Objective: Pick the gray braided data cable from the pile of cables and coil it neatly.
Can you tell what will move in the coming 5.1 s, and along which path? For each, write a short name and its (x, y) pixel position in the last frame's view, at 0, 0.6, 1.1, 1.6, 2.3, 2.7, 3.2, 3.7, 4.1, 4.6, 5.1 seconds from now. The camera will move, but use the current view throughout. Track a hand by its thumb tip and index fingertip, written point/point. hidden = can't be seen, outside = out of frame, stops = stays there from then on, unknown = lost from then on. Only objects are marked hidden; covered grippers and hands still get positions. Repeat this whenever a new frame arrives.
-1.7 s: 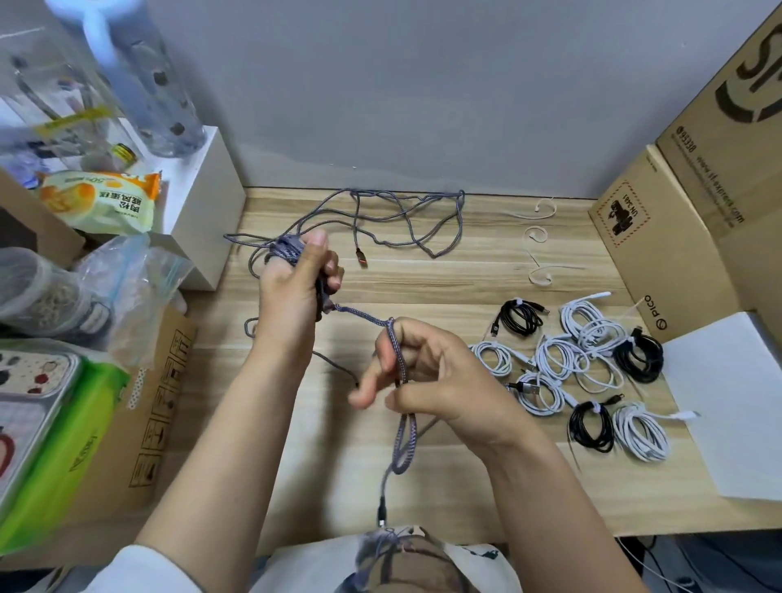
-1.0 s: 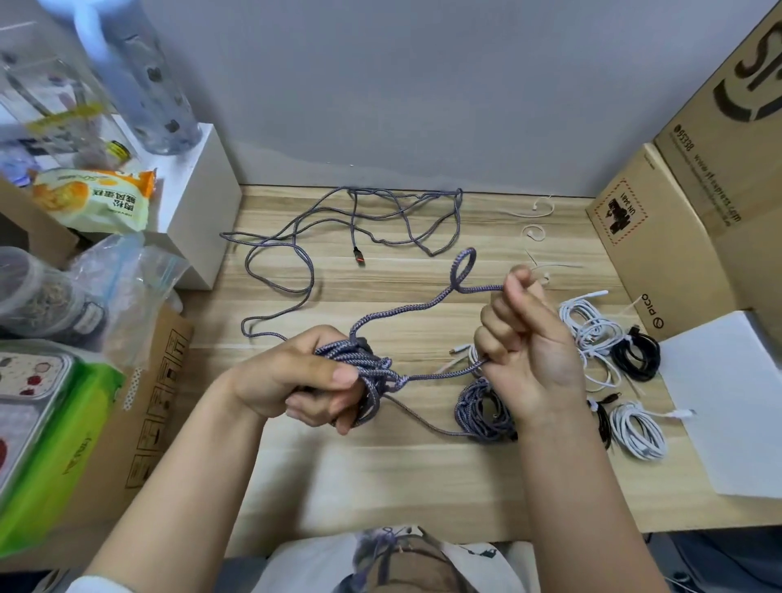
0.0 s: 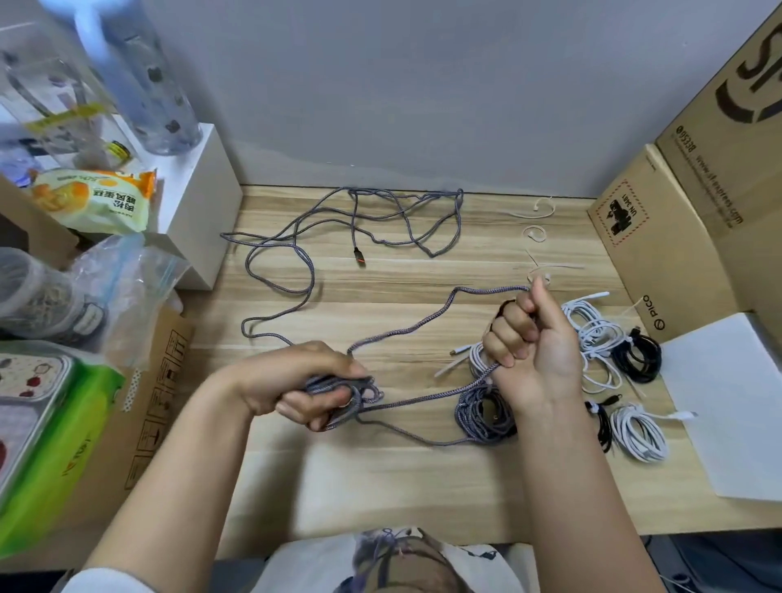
gray braided data cable: (346, 395) (319, 276) (385, 341) (378, 329) (368, 293) (389, 369) (336, 273) (389, 355) (415, 372) (439, 345) (474, 335)
left hand: (372, 373)/(327, 399) (288, 221)/(311, 228) (413, 308)/(416, 362) (385, 322)/(397, 347) (402, 278)/(396, 287) (405, 295)/(411, 396) (323, 222)/(348, 234) (430, 326)/(411, 381) (433, 323)/(423, 409) (461, 301)/(438, 373) (508, 354)/(504, 373)
right hand: (533, 276)/(530, 307) (401, 345)/(441, 399) (399, 332)/(427, 375) (435, 302)/(437, 341) (385, 353)/(409, 379) (397, 336)/(415, 347) (384, 365)/(391, 391) (388, 357)/(384, 366) (444, 302)/(427, 333) (500, 288)/(409, 295) (509, 289)/(466, 316)

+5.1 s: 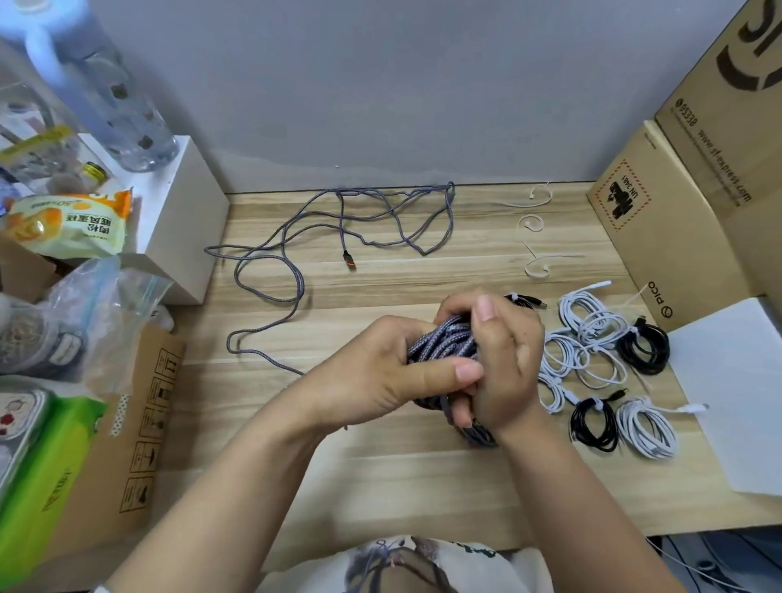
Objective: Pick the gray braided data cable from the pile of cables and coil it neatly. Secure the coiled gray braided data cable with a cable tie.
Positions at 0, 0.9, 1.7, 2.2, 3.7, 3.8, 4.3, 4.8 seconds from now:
gray braided data cable: (444, 352) (416, 258) (367, 311) (356, 318) (399, 348) (393, 343) (391, 341) (369, 326)
white cable tie: (539, 262) hidden (392, 306) (418, 351) (516, 302) (501, 293) hidden hidden
left hand: (478, 374)/(475, 394) (444, 262)/(415, 287) (407, 312)/(401, 340) (396, 330)/(406, 350) (437, 377)/(438, 360) (432, 369)/(421, 357) (438, 377)/(406, 358) (417, 352)/(388, 340)
right hand: (480, 300)/(437, 330) (533, 275)/(538, 273) (408, 336)/(401, 341) (375, 410)/(385, 375) (506, 277)/(464, 322) (492, 297)/(455, 344) (402, 362)/(407, 396) (408, 352)/(396, 396)

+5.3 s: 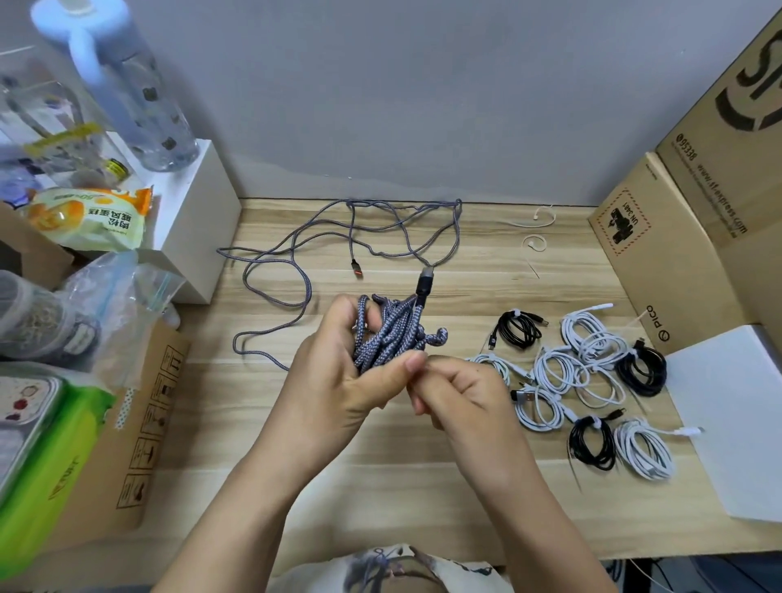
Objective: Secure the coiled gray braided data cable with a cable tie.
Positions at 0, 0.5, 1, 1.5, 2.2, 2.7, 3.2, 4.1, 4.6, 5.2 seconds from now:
gray braided data cable: (391, 335) (392, 338) (404, 350) (398, 349) (412, 388) (425, 406) (424, 414) (367, 325) (393, 347) (394, 348)
white cable tie: hidden (371, 341) (407, 353) (418, 440) (504, 422) (507, 384) (486, 387) (446, 410) (458, 388) (396, 377)
left hand: (428, 359)/(378, 332) (434, 366)/(381, 340) (440, 379)/(395, 352) (429, 369)/(414, 356) (448, 441)/(411, 403) (464, 460)/(415, 418) (469, 456)/(456, 380) (390, 325)/(378, 364) (418, 354)/(411, 376) (423, 363)/(394, 379)
right hand: (405, 376)/(417, 418) (401, 378)/(385, 416) (406, 394)/(431, 453) (426, 391)/(420, 400) (409, 399)/(417, 352) (422, 408)/(433, 385) (415, 385)/(408, 356) (451, 388)/(423, 410) (472, 370)/(427, 400) (414, 411)/(420, 449)

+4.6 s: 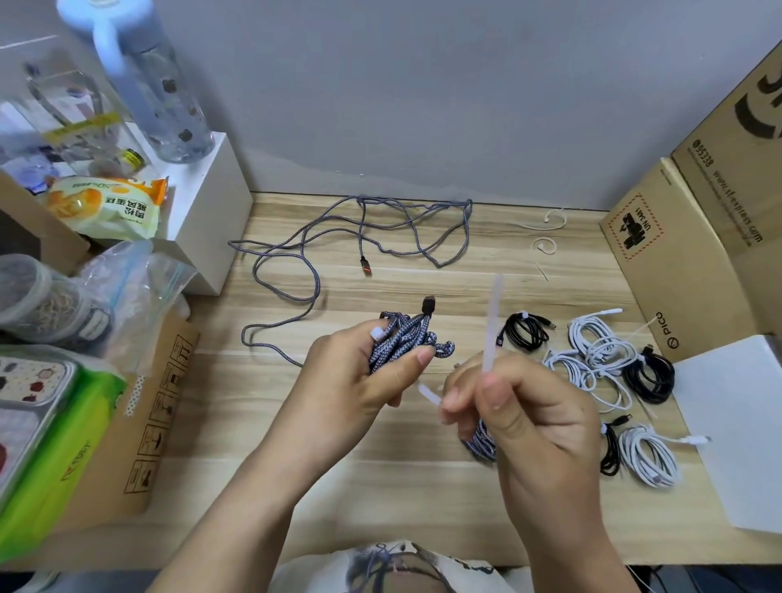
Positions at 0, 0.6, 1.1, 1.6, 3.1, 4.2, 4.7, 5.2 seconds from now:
gray braided data cable: (404, 342) (403, 344) (398, 362) (400, 375) (432, 434) (412, 367) (416, 376) (403, 379)
white cable tie: (470, 385) (404, 373) (403, 356) (439, 426) (428, 370) (446, 384) (444, 409) (440, 456)
left hand: (430, 350)/(422, 372) (435, 359)/(405, 375) (433, 387)/(401, 401) (438, 406)/(424, 416) (454, 387)/(426, 407) (467, 406)/(409, 401) (464, 436)/(423, 407) (449, 425)/(422, 407)
right hand: (489, 366)/(441, 395) (427, 406)/(431, 444) (395, 371)/(415, 414) (407, 356)/(411, 364) (429, 370)/(419, 399) (466, 396)/(477, 434) (451, 420)/(485, 447) (410, 415)/(424, 397)

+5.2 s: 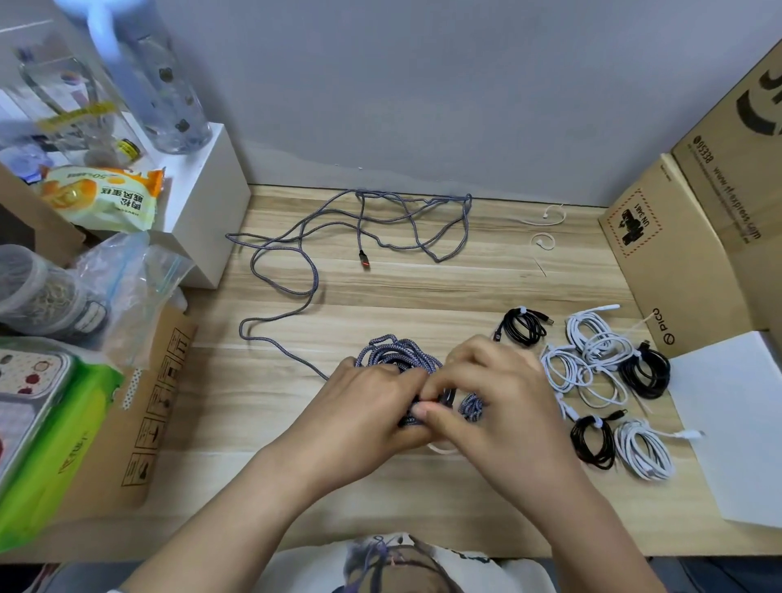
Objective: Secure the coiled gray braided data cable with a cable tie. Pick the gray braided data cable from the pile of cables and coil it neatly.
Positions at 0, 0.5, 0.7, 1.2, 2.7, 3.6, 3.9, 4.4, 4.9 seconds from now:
gray braided data cable: (403, 373) (418, 392) (427, 413) (448, 389) (476, 308) (462, 323) stops
white cable tie: (440, 449) (435, 414) (433, 402) (428, 372) (473, 292) (468, 302) stops
gray braided data cable with orange plug: (347, 232) (347, 232) (347, 232) (347, 232) (347, 232) (341, 243) (348, 241) (373, 265) (405, 266)
left hand: (447, 419)/(421, 401) (454, 477)/(439, 432) (452, 493)/(452, 444) (447, 446)/(455, 417) (458, 300)/(448, 304) (325, 321)/(344, 313) (373, 343)/(373, 374) (347, 301)/(308, 357) (359, 264)/(389, 284)
right hand: (410, 409)/(423, 391) (407, 408)/(412, 410) (405, 406)/(413, 412) (426, 372)/(419, 346) (475, 308)/(483, 292) (375, 368)/(364, 333) (358, 341)/(327, 315) (423, 261)/(408, 274) (374, 295)/(359, 330)

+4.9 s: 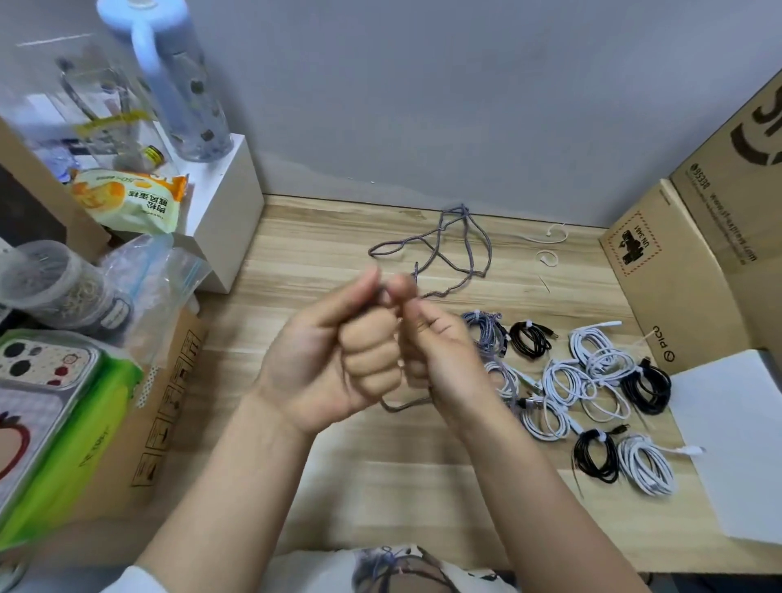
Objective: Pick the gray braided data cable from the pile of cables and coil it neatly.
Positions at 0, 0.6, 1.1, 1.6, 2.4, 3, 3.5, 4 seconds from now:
gray braided data cable with orange plug: (422, 275) (409, 297) (405, 307) (407, 298) (401, 320) (374, 313) (374, 370) (396, 373)
left hand: (394, 267)/(423, 286) (369, 293)/(413, 293) (414, 323)/(448, 369) (390, 272)/(417, 257) (405, 309)/(458, 389) (338, 241)/(372, 241) (396, 305)/(396, 275) (424, 321)/(457, 391)
right hand: (397, 300)/(384, 333) (361, 382)/(383, 401) (400, 322)/(423, 322) (362, 370)/(357, 415) (379, 347)/(399, 342) (356, 375)/(351, 410) (375, 384)/(392, 409) (402, 348)/(423, 344)

